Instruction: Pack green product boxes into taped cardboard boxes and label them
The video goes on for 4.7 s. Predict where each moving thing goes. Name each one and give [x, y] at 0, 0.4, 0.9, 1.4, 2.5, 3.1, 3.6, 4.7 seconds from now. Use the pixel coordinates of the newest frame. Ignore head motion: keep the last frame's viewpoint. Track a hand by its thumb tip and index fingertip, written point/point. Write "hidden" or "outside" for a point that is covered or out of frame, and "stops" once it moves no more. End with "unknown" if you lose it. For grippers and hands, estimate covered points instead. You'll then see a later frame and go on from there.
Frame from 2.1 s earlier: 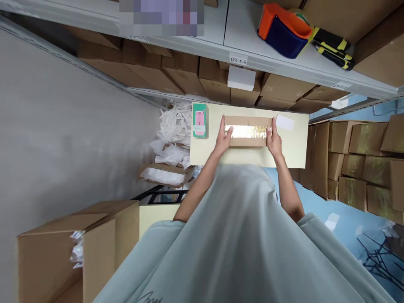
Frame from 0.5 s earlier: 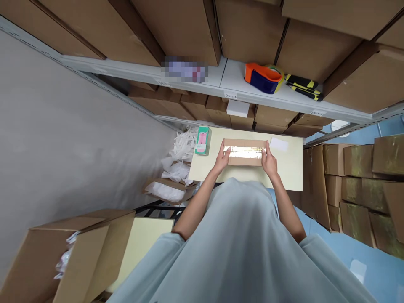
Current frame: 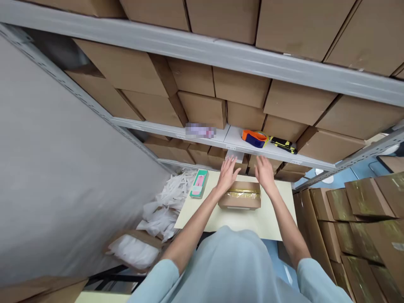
orange and blue tape dispenser: [254, 138] [252, 138] [247, 160] [238, 185] [236, 194] [242, 189] [239, 186] hidden
left hand: [239, 169]/[237, 158] [249, 148]/[250, 139] [240, 177]/[240, 174] [231, 198]/[232, 196] [220, 198]/[222, 198] [215, 189]/[215, 191] [219, 192]/[218, 194] [229, 208]/[232, 180]
right hand: [256, 166]/[255, 158] [254, 144]/[256, 139] [247, 167]/[249, 162] [231, 194]/[233, 189] [242, 208]/[243, 202] [245, 196]/[253, 197] [240, 190]/[252, 194] unknown

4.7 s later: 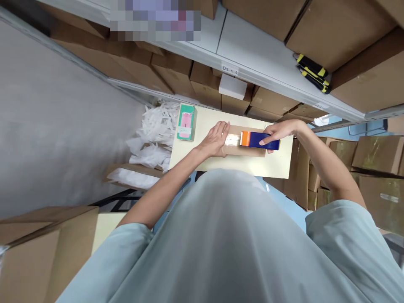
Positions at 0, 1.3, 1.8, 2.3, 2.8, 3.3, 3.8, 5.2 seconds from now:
orange and blue tape dispenser: hidden [279, 144] [281, 62] [274, 56] stops
left hand: [225, 155]/[229, 123] [228, 158]/[233, 124] [269, 112]/[282, 78] [243, 122]/[241, 101] [229, 141]/[221, 138] [232, 137]/[221, 141] [231, 136]/[218, 128] [211, 141]/[214, 133]

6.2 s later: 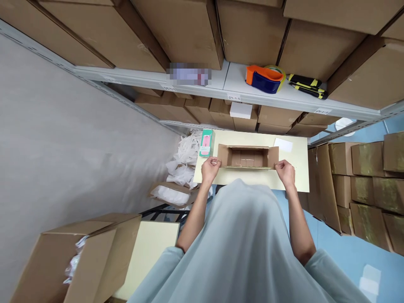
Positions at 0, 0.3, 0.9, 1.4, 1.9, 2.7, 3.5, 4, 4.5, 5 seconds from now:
small brown cardboard box: [247, 157] [240, 161] [154, 221] outside outside outside outside outside outside outside
clear bubble wrap piece: hidden hidden hidden hidden hidden [78, 268] outside outside outside outside
left hand: [220, 161]/[219, 160] [214, 168]/[213, 168] [140, 246]/[141, 244] outside unknown
right hand: [275, 164]/[276, 166] [265, 162]/[268, 165] [185, 197]/[195, 195] [113, 266]/[123, 259] [75, 277]/[88, 264] [72, 256]/[81, 248] outside [84, 297]/[99, 285] outside [106, 255]/[100, 248]

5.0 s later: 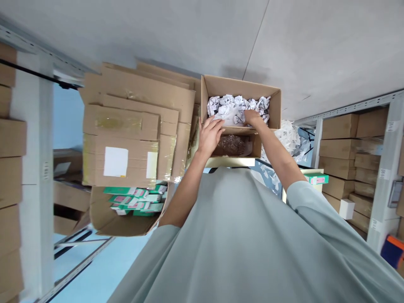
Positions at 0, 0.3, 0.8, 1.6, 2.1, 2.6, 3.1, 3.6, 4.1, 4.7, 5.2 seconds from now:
small brown cardboard box: [235, 144] [236, 144] [235, 145] [233, 145] [258, 164] [306, 206] [315, 216] stops
green and pink product box: [317, 179] [317, 179] [317, 179] [317, 179] [317, 179] [317, 179] [317, 179] [316, 180] [319, 181] [339, 231] [313, 218]
crumpled white paper ball: [245, 116] [250, 112] [240, 141] [307, 218] [307, 218] [307, 218] [307, 218] [307, 218] [307, 218] hidden hidden
left hand: [224, 129]/[226, 122] [224, 128]/[226, 121] [224, 128]/[225, 121] [212, 149]/[200, 141] [239, 160]/[235, 159] [299, 192]/[295, 189] [313, 202]/[309, 197] [310, 188]/[311, 177] [313, 185]/[313, 180] [331, 218]/[341, 223] [310, 209]/[314, 212]
right hand: [245, 126]/[246, 117] [252, 118]/[251, 105] [244, 150]/[242, 138] [260, 155]/[259, 155] [280, 182]/[276, 181] [314, 230]/[310, 229] [319, 240]/[315, 238] [328, 246]/[320, 243] [337, 253]/[327, 248] [336, 247]/[351, 243] [310, 229]/[313, 226]

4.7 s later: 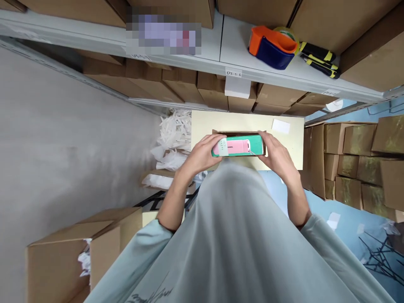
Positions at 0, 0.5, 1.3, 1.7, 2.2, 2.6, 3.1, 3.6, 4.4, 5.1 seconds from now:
small brown cardboard box: [239, 143] [239, 143] [242, 142] [219, 167] [139, 254] [121, 282] [117, 286] [120, 283] [123, 285] [122, 281]
green and pink product box: [238, 146] [244, 143] [137, 259] stops
left hand: [220, 155]/[228, 138] [230, 149]/[238, 139] [217, 147]/[216, 147] [193, 179]/[194, 178] [124, 290]/[127, 288] outside outside outside stops
right hand: [260, 153]/[255, 131] [257, 148]/[257, 140] [264, 148]/[266, 152] [244, 165]/[248, 168] [154, 236]/[166, 225] [127, 259]/[135, 253] [71, 267]/[73, 261] [77, 247]/[72, 241] [96, 284]/[96, 280] [95, 248]/[93, 244]

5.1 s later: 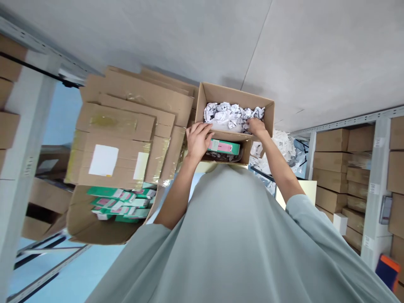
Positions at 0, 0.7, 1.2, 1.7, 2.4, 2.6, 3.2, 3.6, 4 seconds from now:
small brown cardboard box: [226, 150] [223, 150] [222, 151] [263, 189] [305, 237] [306, 236] [304, 234] [301, 232] [301, 233]
crumpled white paper ball: [252, 121] [237, 157] [236, 186] [236, 186] [236, 186] [236, 186] hidden hidden hidden
left hand: [213, 134]/[214, 126] [210, 136]/[212, 125] [196, 157]/[195, 160] [247, 177]/[244, 178] [302, 220]/[299, 218] [304, 220]/[301, 217] [299, 231]/[302, 226] [300, 223]/[307, 215] [302, 221]/[303, 218]
right hand: [249, 130]/[247, 125] [240, 150]/[242, 141] [246, 162]/[244, 167] [272, 209]/[266, 214] [305, 258]/[295, 255] [304, 256]/[296, 252] [316, 246]/[308, 242] [303, 249]/[302, 245] [304, 250]/[303, 245]

